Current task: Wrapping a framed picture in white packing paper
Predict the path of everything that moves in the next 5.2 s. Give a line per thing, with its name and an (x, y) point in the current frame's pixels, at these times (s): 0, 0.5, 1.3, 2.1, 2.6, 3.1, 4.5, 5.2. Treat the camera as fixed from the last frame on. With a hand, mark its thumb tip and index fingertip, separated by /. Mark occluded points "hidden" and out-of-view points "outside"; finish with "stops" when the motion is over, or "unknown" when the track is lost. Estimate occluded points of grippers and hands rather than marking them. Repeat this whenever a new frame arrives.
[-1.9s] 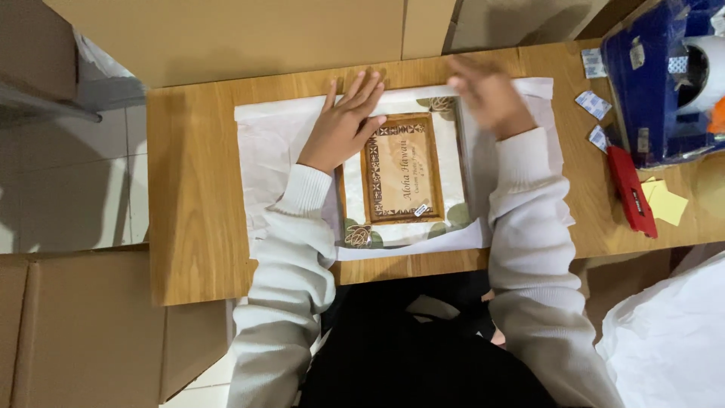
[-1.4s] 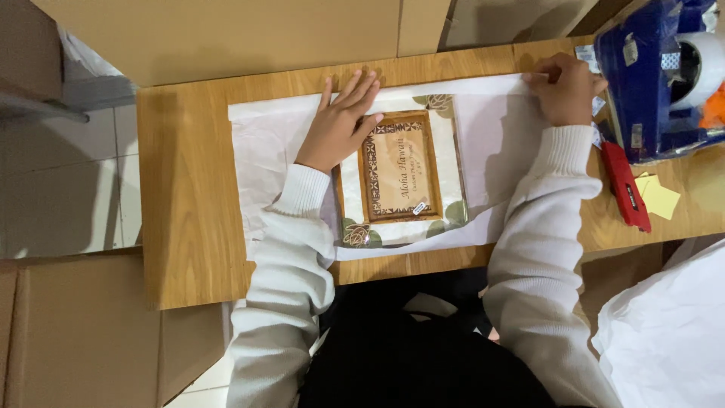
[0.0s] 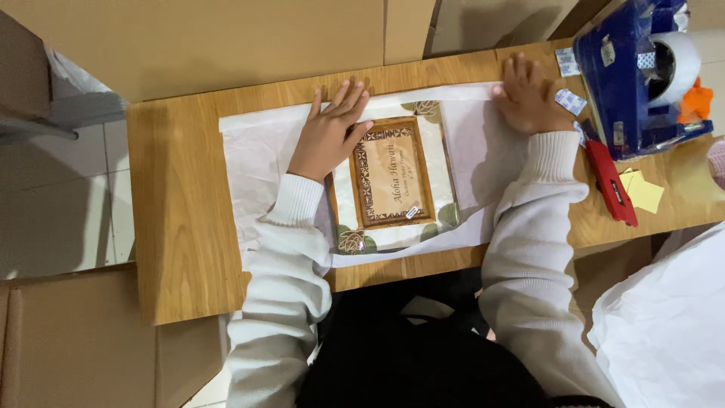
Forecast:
Aloha Hawaii photo frame: (392, 176) (393, 177) (391, 185) (386, 199) (372, 195) (373, 196) (407, 217) (406, 217)
white packing paper sheet: (385, 178) (390, 177) (391, 189) (386, 202) (375, 205) (380, 208) (408, 225) (408, 236)
left hand: (370, 126)/(370, 91) (372, 128)/(372, 95) (410, 182)/(377, 109) (388, 211)/(399, 120) (319, 270)/(319, 267) (382, 311)/(355, 276) (331, 284)/(335, 273) (324, 292)/(342, 289)
right hand: (497, 86)/(508, 60) (613, 94)/(597, 73) (422, 249)/(427, 229) (492, 230)/(472, 195) (435, 179)/(420, 146) (434, 179)/(420, 149) (494, 266)/(489, 254) (500, 272)/(494, 251)

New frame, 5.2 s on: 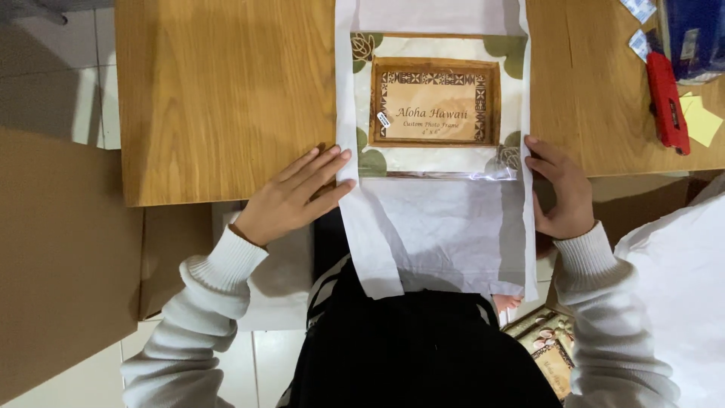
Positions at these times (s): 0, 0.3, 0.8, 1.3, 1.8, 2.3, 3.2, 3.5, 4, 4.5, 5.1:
left hand: (334, 183)/(356, 177) (342, 202)/(361, 187) (330, 198)/(356, 206) (337, 215)/(361, 233) (352, 202)/(372, 201) (362, 290)/(386, 253) (353, 273)/(346, 271) (336, 275)/(352, 274) (356, 250)/(358, 240) (329, 181)/(333, 143) (335, 172)/(360, 163)
right hand: (531, 188)/(529, 162) (528, 188)/(528, 162) (524, 188)/(529, 162) (532, 181)/(529, 162) (532, 179)/(530, 163) (532, 182)/(530, 164) (533, 174)/(532, 159) (534, 180)/(532, 160) (532, 180)/(530, 161) (530, 182)/(530, 161) (514, 188)/(513, 166)

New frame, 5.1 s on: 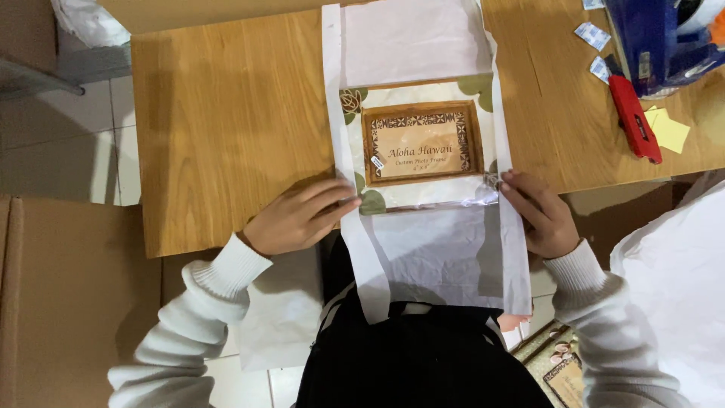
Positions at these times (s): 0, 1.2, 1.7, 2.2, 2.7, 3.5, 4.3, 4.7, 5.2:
Aloha Hawaii photo frame: (421, 145) (422, 143) (419, 138) (418, 107) (415, 105) (413, 104) (414, 101) (416, 93) (416, 90)
white packing paper sheet: (424, 155) (425, 138) (419, 118) (420, 121) (420, 118) (418, 116) (419, 114) (421, 107) (419, 104)
left hand: (337, 212)/(359, 203) (352, 222)/(353, 216) (357, 203)/(348, 209) (345, 181)/(344, 183) (343, 171)/(344, 169) (346, 141)/(338, 140) (342, 125)/(337, 120) (355, 118)/(349, 113) (342, 114)/(345, 106)
right hand: (504, 209)/(500, 189) (515, 211)/(514, 190) (518, 193)/(515, 186) (512, 164)/(512, 160) (504, 139)/(501, 145) (504, 134)/(508, 141) (503, 114)/(506, 116) (496, 108)/(501, 108) (503, 108)/(506, 105)

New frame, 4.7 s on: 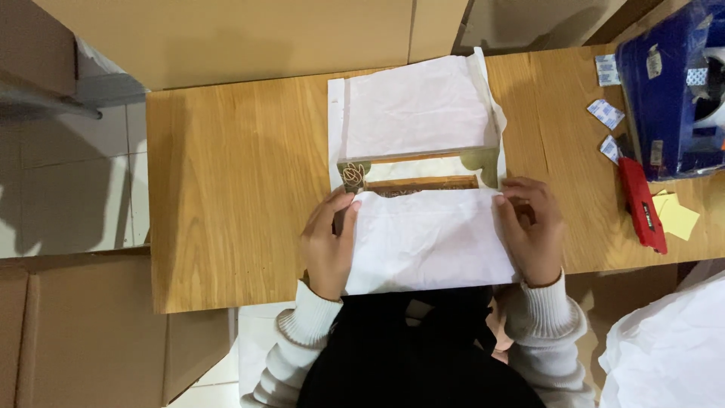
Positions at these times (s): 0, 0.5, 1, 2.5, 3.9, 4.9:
left hand: (357, 201)/(351, 195) (345, 198)/(347, 189) (345, 199)/(352, 195) (354, 233)/(337, 195) (346, 199)/(345, 196) (352, 204)/(348, 181)
right hand: (499, 194)/(504, 194) (507, 193)/(510, 192) (512, 187)/(503, 193) (493, 209)/(499, 194) stops

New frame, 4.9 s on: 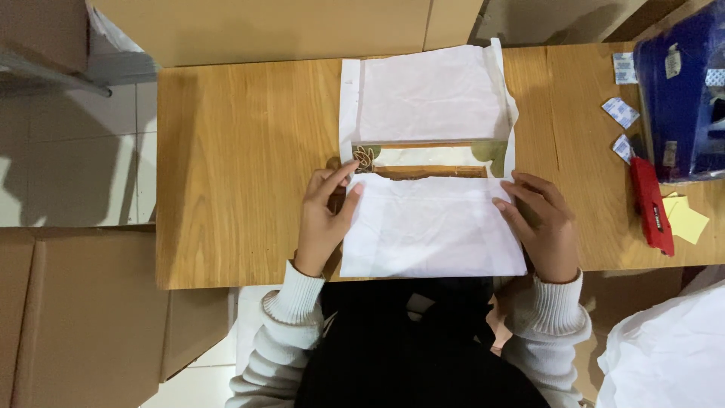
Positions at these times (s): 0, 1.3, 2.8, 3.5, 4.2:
left hand: (357, 187)/(355, 164) (364, 189)/(346, 180) (353, 190)/(356, 178) (359, 291)/(349, 171) (357, 197)/(352, 183)
right hand: (497, 199)/(504, 185) (497, 200)/(506, 184) (498, 200)/(510, 190) (500, 272)/(509, 189) (501, 207)/(507, 201)

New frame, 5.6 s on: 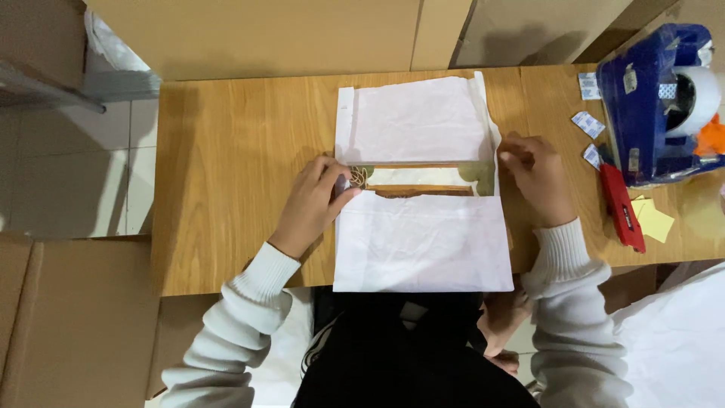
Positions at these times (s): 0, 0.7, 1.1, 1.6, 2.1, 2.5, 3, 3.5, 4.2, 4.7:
white packing paper sheet: (420, 196) (419, 198) (419, 197) (418, 198) (420, 198) (420, 205) (420, 205) (423, 226) stops
left hand: (358, 190)/(348, 179) (362, 192)/(342, 155) (361, 193)/(341, 154) (361, 191)/(343, 164) (361, 195)/(348, 162) (360, 195)/(350, 171) (360, 194)/(354, 164) (349, 192)/(352, 168) (330, 191)/(358, 180) (335, 191)/(357, 180)
right hand: (503, 154)/(508, 142) (483, 176)/(498, 142) (487, 175)/(496, 155) (487, 158)/(497, 135) (486, 161)/(498, 146) (495, 166)/(503, 153) (486, 172)/(496, 157) (496, 176)/(488, 172) (505, 204)/(493, 178) (491, 204)/(489, 185)

